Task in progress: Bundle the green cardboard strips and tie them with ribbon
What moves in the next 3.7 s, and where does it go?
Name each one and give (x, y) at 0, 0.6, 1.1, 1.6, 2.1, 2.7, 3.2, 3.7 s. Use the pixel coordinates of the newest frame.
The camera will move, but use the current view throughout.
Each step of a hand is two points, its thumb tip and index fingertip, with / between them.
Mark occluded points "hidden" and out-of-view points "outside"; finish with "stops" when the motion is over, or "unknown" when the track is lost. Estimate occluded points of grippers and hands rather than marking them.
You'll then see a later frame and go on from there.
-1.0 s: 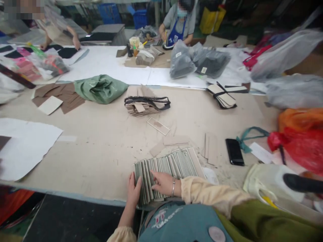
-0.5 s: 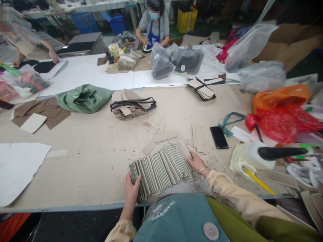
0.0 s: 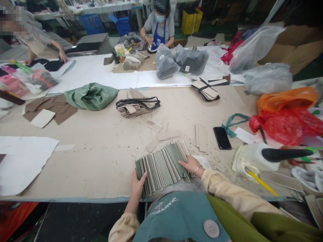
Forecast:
left hand: (145, 173)/(138, 167) (145, 173)/(138, 167) (144, 173)/(137, 167) (153, 173)/(139, 164) (154, 169)/(140, 161) (160, 165)/(146, 156) (157, 170)/(149, 162) unknown
right hand: (180, 161)/(184, 158) (179, 160)/(183, 158) (174, 164)/(178, 150) (173, 165)/(176, 155) (173, 166)/(176, 153) (171, 174)/(177, 153) (173, 173)/(176, 156) (182, 194)/(171, 165)

